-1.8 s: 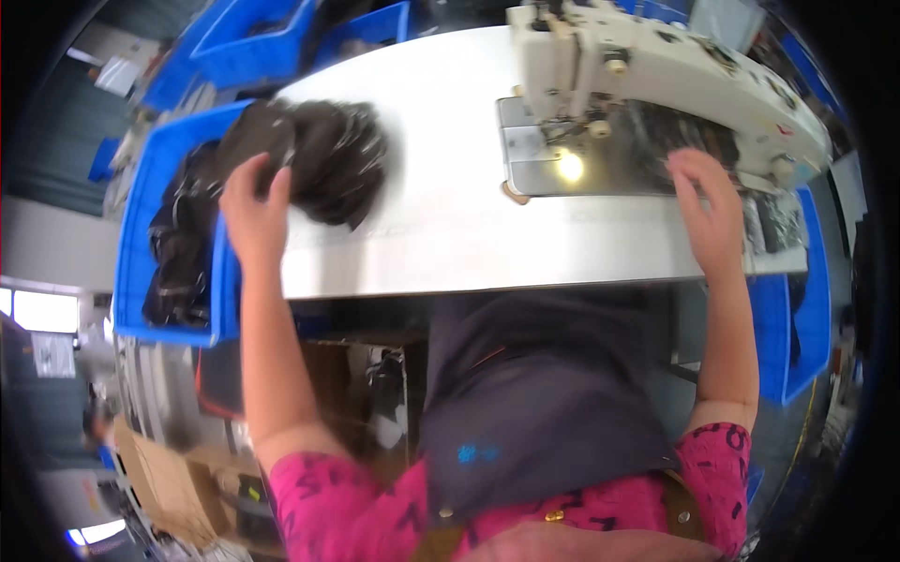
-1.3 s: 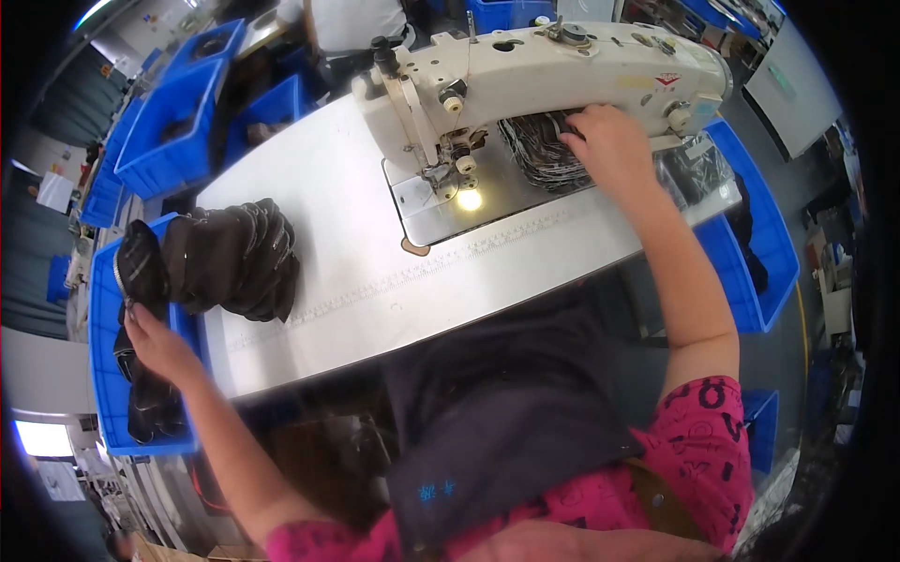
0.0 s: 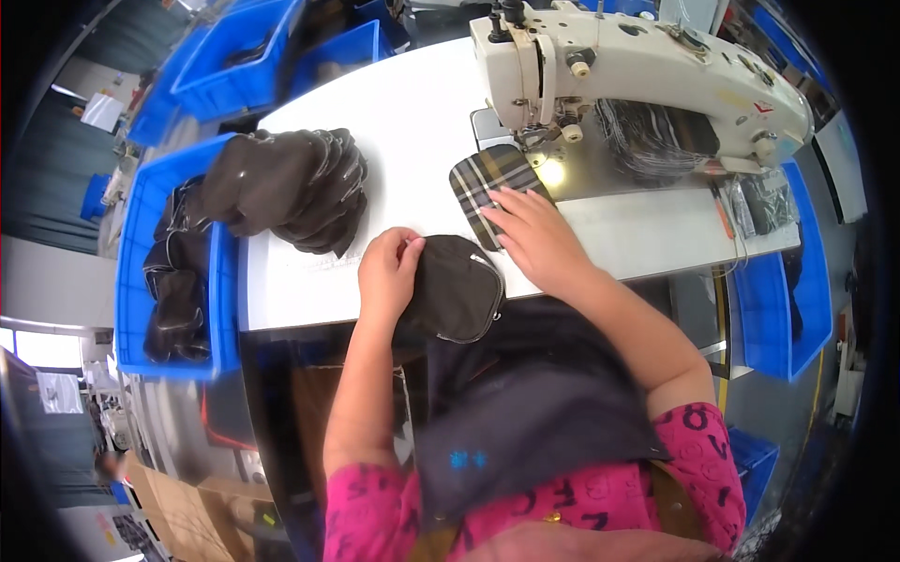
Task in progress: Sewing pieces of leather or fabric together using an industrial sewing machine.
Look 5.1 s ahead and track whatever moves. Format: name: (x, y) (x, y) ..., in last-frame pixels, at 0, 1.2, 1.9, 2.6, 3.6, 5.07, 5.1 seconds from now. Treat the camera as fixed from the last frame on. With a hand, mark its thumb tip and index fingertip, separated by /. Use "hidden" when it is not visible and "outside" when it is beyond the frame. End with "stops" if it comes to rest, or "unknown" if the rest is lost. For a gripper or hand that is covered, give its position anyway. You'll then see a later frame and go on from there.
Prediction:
dark brown zippered pouch piece: (453, 288) (490, 315) (504, 321) (524, 340) (492, 283) (485, 231) (485, 232)
left hand: (421, 244)/(413, 241) (449, 290)/(454, 285) (488, 306)/(488, 310) (482, 335)/(487, 343) (495, 247)/(491, 246) (497, 196)/(495, 192) (497, 197)/(495, 193)
right hand: (500, 239)/(490, 210) (508, 316)/(514, 305) (514, 313)/(516, 317) (544, 283)/(549, 290) (519, 292)/(522, 289) (534, 259)/(517, 238) (534, 260)/(517, 240)

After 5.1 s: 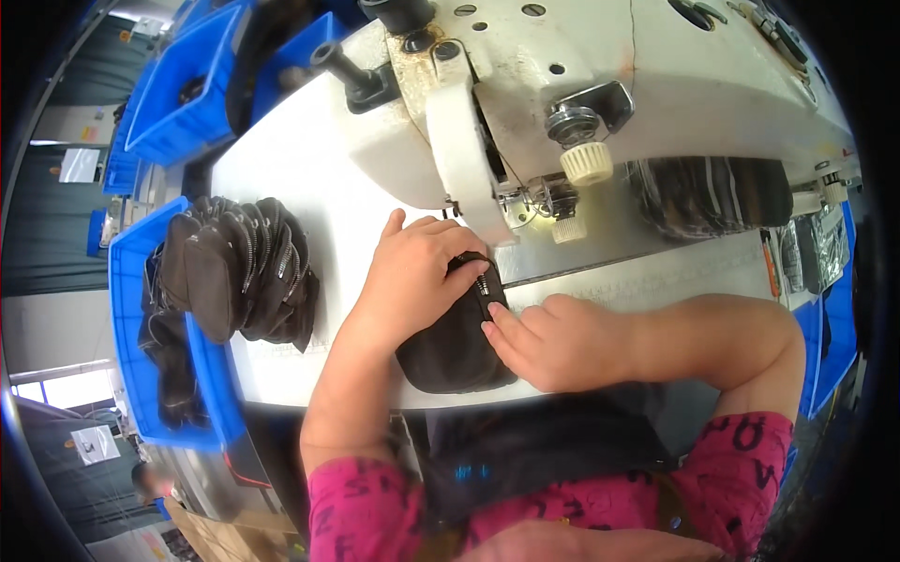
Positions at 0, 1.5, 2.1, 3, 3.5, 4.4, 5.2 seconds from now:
dark brown zippered pouch piece: (456, 334) (453, 311) (458, 254) (445, 230) (438, 215) (450, 200) (449, 203)
left hand: (476, 265)/(473, 257) (478, 231)/(464, 216) (475, 176)/(478, 141) (489, 278)/(504, 233) (488, 255)/(497, 215) (458, 231)/(483, 200) (483, 223)/(483, 203)
right hand: (525, 347)/(503, 325) (530, 335)/(515, 315) (542, 267)/(512, 241) (548, 274)/(539, 261) (538, 273)/(520, 247) (519, 211)/(525, 206) (509, 213)/(512, 210)

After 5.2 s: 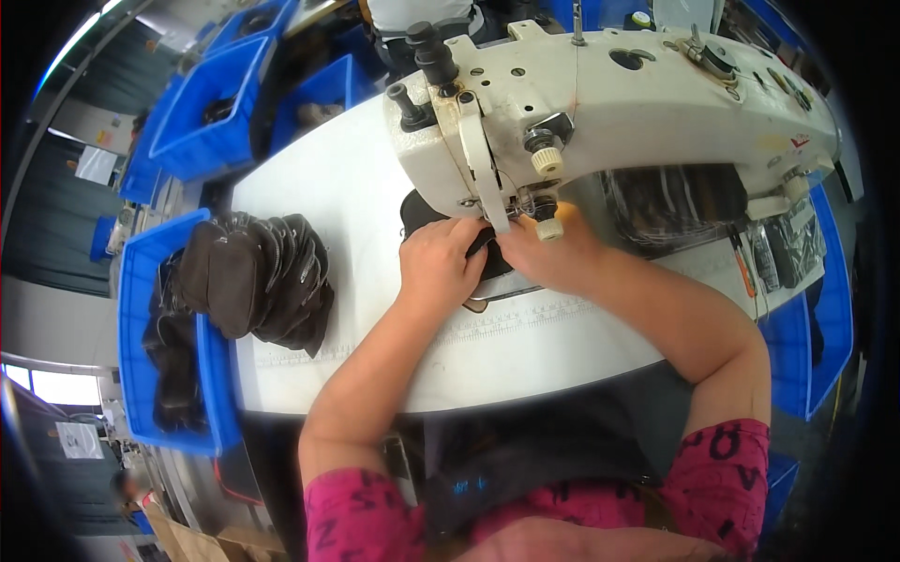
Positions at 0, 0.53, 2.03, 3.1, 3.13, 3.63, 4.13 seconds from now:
dark brown zippered pouch piece: (453, 229) (454, 239) (437, 229) (434, 233) (435, 233) (430, 233) (427, 232)
right hand: (505, 240)/(507, 237) (512, 245)/(497, 225) (536, 288)/(510, 258) (532, 286)/(511, 262) (532, 285)/(511, 261) (534, 282)/(507, 254) (534, 283)/(507, 255)

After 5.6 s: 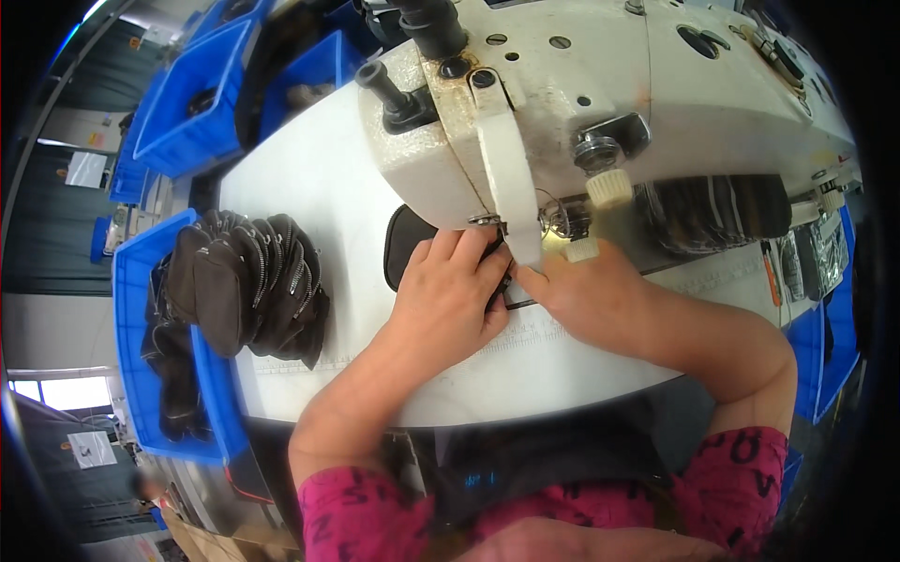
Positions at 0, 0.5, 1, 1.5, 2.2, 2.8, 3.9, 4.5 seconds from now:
left hand: (489, 300)/(501, 249) (510, 287)/(503, 235) (514, 280)/(500, 230) (487, 285)/(498, 232) (495, 270)/(503, 249) (489, 289)/(513, 261) (498, 291)/(519, 251) (492, 258)/(480, 242)
right hand: (552, 292)/(533, 269) (548, 284)/(526, 260) (554, 276)/(533, 253) (549, 295)/(525, 274) (527, 315)/(523, 297) (540, 322)/(540, 305) (555, 315)/(542, 282) (551, 288)/(542, 268)

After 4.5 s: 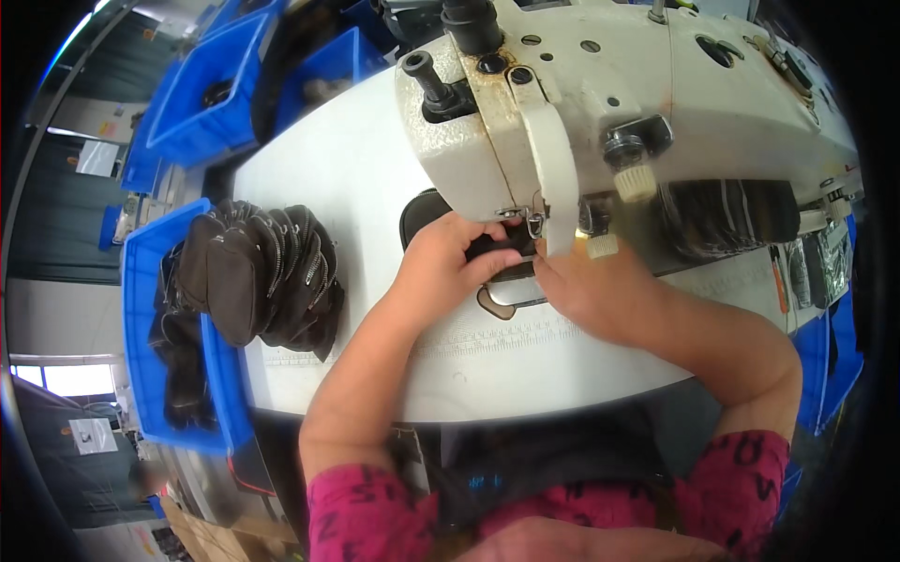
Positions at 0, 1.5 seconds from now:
left hand: (508, 255)/(497, 239) (512, 244)/(512, 213)
right hand: (565, 287)/(557, 267) (543, 240)/(541, 232)

